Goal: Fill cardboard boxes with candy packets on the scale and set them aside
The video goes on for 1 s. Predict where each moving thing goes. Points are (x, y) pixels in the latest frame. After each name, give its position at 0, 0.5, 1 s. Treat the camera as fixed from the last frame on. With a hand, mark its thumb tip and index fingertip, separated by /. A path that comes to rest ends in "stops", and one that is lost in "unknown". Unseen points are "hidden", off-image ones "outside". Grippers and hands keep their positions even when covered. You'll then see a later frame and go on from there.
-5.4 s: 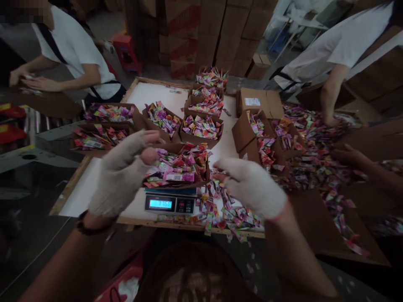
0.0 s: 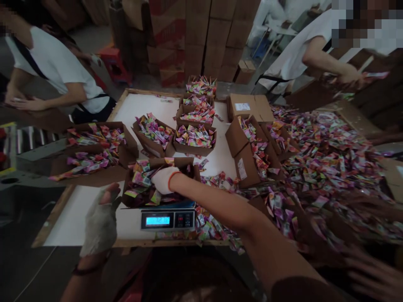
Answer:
left hand: (111, 187)/(114, 186) (107, 213)/(107, 210) (114, 208)/(113, 208)
right hand: (162, 187)/(154, 184) (209, 216)/(213, 199) (224, 191)/(225, 189)

